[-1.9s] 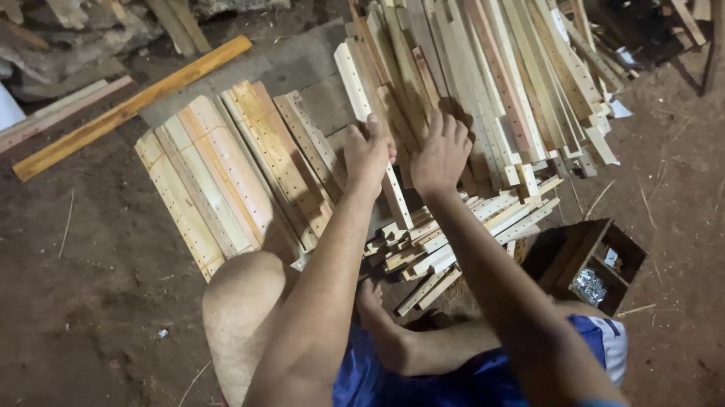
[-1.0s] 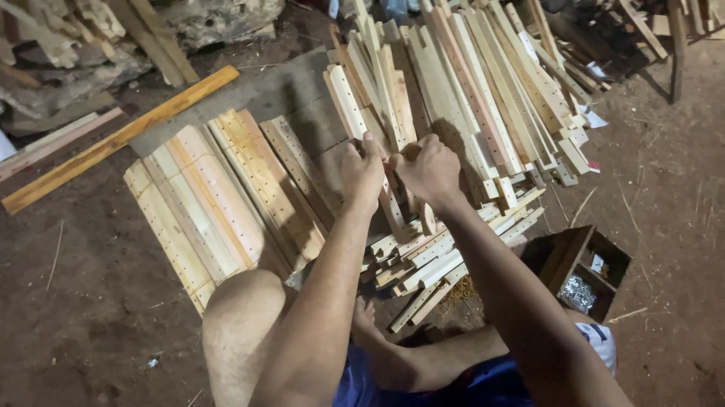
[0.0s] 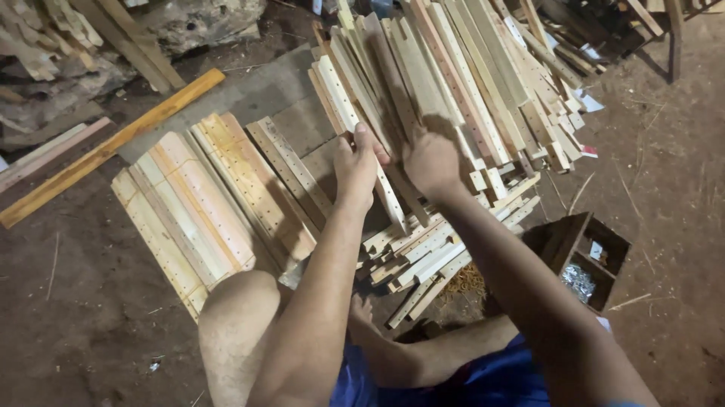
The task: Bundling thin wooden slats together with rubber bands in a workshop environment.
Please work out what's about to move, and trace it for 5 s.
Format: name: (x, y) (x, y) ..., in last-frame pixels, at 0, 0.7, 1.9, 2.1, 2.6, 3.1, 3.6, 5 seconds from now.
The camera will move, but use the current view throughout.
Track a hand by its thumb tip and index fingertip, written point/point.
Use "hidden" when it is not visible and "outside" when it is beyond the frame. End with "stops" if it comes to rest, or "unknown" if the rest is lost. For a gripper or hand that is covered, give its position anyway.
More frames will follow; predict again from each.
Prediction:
bundle of pale drilled wooden slats: (362, 145) (354, 148) (350, 184) (354, 181) (342, 183) (337, 186) (348, 187) (336, 180)
left hand: (359, 126)/(364, 138) (348, 128)/(352, 142) (353, 166)/(352, 179) (340, 161)/(349, 175) (334, 154)/(347, 168) (319, 154)/(341, 169) (354, 166)/(343, 177) (350, 161)/(338, 169)
right hand: (406, 147)/(421, 141) (401, 148)/(427, 143) (365, 259)/(363, 237) (363, 260)/(360, 239) (407, 202)/(413, 192) (403, 215)/(398, 209) (372, 251)/(370, 241) (384, 232)/(379, 219)

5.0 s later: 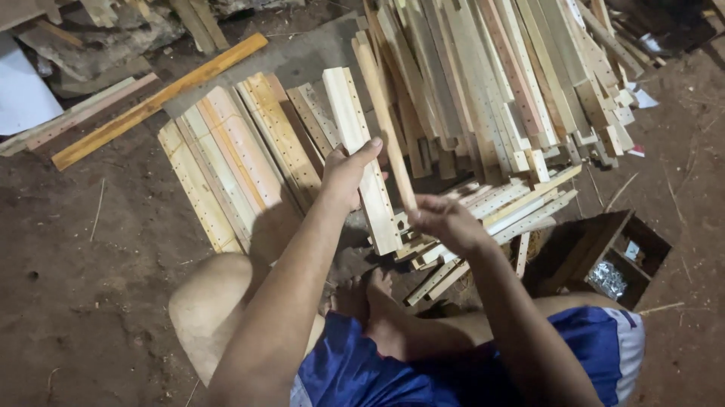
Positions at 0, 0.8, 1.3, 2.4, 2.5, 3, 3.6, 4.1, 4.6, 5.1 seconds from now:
bundle of pale drilled wooden slats: (361, 161) (418, 197) (478, 212) (478, 208) (479, 210) (486, 230) (459, 231) (477, 228) (445, 240) (464, 203)
yellow rubber band: hidden hidden hidden hidden (516, 240) (524, 228) (513, 223) (522, 204) (496, 175) (468, 142)
left hand: (378, 141)/(364, 149) (443, 162)/(422, 160) (509, 200)/(491, 195) (514, 197)/(497, 194) (513, 201)/(498, 194) (521, 236)/(509, 224) (497, 238)/(485, 222) (518, 232)/(504, 221) (518, 245)/(496, 241) (486, 151)/(473, 169)
right hand: (407, 218)/(403, 204) (417, 269)/(415, 260) (519, 240)/(520, 238) (500, 249)/(505, 252) (515, 242)/(517, 246) (548, 217)/(539, 226) (535, 231)/(514, 232) (610, 186)/(583, 214) (540, 194)/(544, 219) (458, 265)/(474, 214)

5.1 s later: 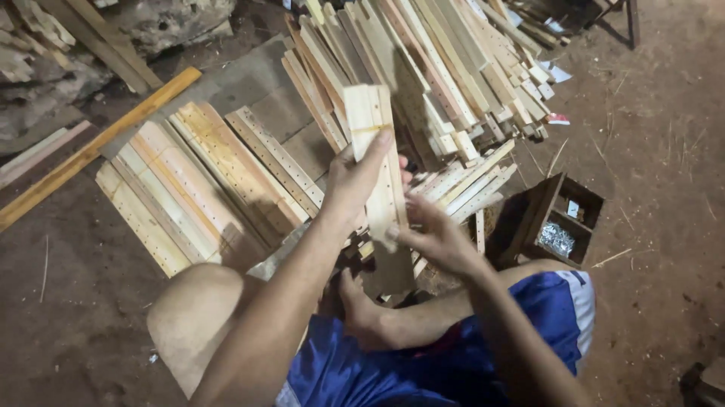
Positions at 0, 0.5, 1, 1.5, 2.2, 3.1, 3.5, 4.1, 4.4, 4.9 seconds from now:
bundle of pale drilled wooden slats: (381, 184) (375, 213) (402, 192) (395, 195) (409, 207) (409, 208) (418, 217) (408, 225) (392, 203) (390, 227)
yellow rubber band: (372, 128) (310, 205) (366, 270) (359, 266) (376, 277) (390, 281) (381, 288) hidden hidden hidden
yellow rubber band: hidden hidden hidden hidden (455, 188) (449, 196) (454, 191) (463, 174) (404, 155) (388, 156)
left hand: (386, 132)/(385, 152) (437, 246)/(432, 196) (421, 155)/(413, 154) (429, 176)/(413, 177) (444, 205)/(430, 191) (440, 198)/(425, 187) (445, 220)/(436, 205) (445, 237)/(424, 226) (424, 183)/(419, 177) (441, 229)/(422, 213)
right hand: (387, 243)/(399, 195) (439, 241)/(450, 232) (469, 218)/(475, 220) (462, 229)/(466, 235) (463, 194)/(461, 198) (505, 167)/(488, 197) (482, 154)/(476, 186) (491, 178)/(466, 175) (498, 212)/(482, 221) (464, 178)/(450, 189)

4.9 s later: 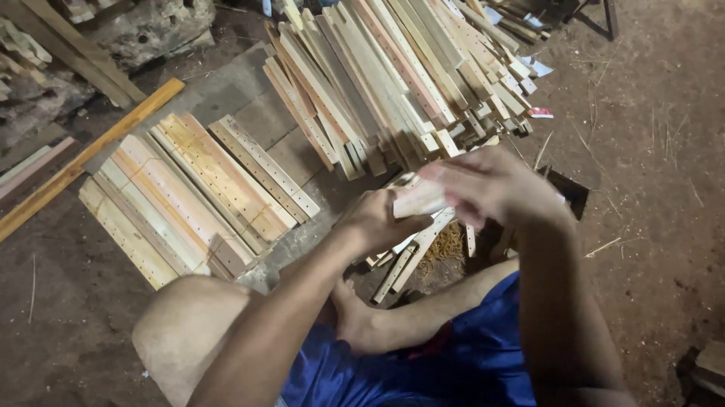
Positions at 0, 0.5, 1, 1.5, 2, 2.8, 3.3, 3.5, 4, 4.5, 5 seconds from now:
bundle of pale drilled wooden slats: (374, 226) (352, 207) (314, 198) (288, 196) (281, 176) (231, 163) (224, 162) stops
yellow rubber band: hidden hidden (386, 253) (350, 256) hidden hidden hidden hidden hidden hidden hidden
yellow rubber band: (364, 157) (347, 160) (288, 142) (277, 139) (271, 138) (232, 136) (212, 135) (212, 135) (212, 135) (212, 135) hidden
left hand: (426, 227)/(408, 212) (382, 165)/(370, 170) (273, 111)/(258, 100) (270, 104)/(247, 89) (321, 180)/(308, 175) (278, 198)/(249, 171) (282, 163)/(265, 150) (301, 159)/(292, 144) (328, 152)/(326, 142) stops
right hand: (442, 174)/(431, 186) (366, 275)/(367, 248) (457, 226)/(405, 209) (360, 254)/(355, 231) (316, 238)/(335, 202) (289, 209)/(287, 191) (300, 178)/(299, 174) (341, 142)/(332, 126) (368, 116)/(368, 129) (362, 116)/(364, 129) (362, 114)/(366, 118)

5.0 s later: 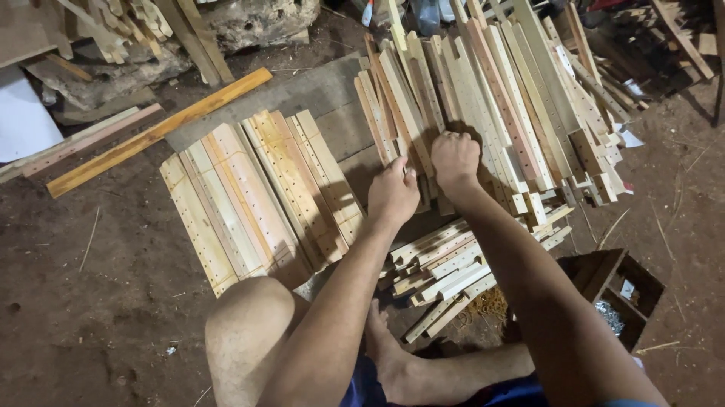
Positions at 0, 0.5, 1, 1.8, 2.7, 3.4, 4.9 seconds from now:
bundle of white and orange drilled slats: hidden (368, 158) (357, 174) (361, 172) (395, 194) (377, 198) (362, 181)
left hand: (411, 177)/(408, 167) (379, 151)/(380, 164) (357, 149)/(355, 165) (366, 147)/(365, 166) (411, 172)/(400, 189) (370, 164)/(380, 181) (360, 151)/(360, 164)
right hand: (447, 143)/(448, 147) (391, 226)/(389, 234) (424, 146)/(420, 131) (418, 135)/(427, 138) (428, 177)/(429, 170) (396, 255)/(382, 261) (401, 234)/(393, 225)

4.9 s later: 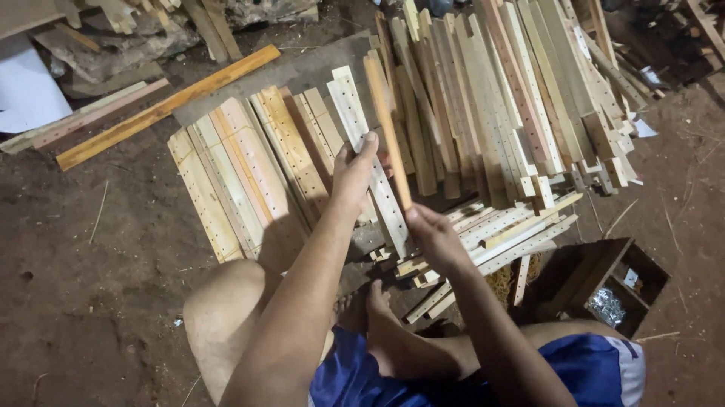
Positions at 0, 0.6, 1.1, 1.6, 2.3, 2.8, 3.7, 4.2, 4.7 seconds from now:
bundle of white and orange drilled slats: (372, 163) (373, 168) (361, 158) (361, 151) (377, 161) (435, 205) (475, 222) (474, 221) (476, 236)
yellow rubber band: hidden hidden hidden hidden hidden hidden hidden (512, 256) (534, 226)
left hand: (370, 132)/(370, 145) (381, 134)/(379, 146) (366, 130)/(363, 146) (370, 127)/(364, 144) (393, 139)/(371, 147) (471, 195)/(437, 186) (515, 202)/(500, 198) (513, 201)/(496, 197) (524, 228)/(508, 211)
right hand: (409, 216)/(401, 208) (456, 211)/(423, 201) (408, 148)/(412, 141) (414, 113)/(413, 120) (411, 253)/(411, 242) (432, 265)/(429, 262) (506, 252)/(506, 247) (516, 265)/(519, 261) (547, 229)/(544, 232)

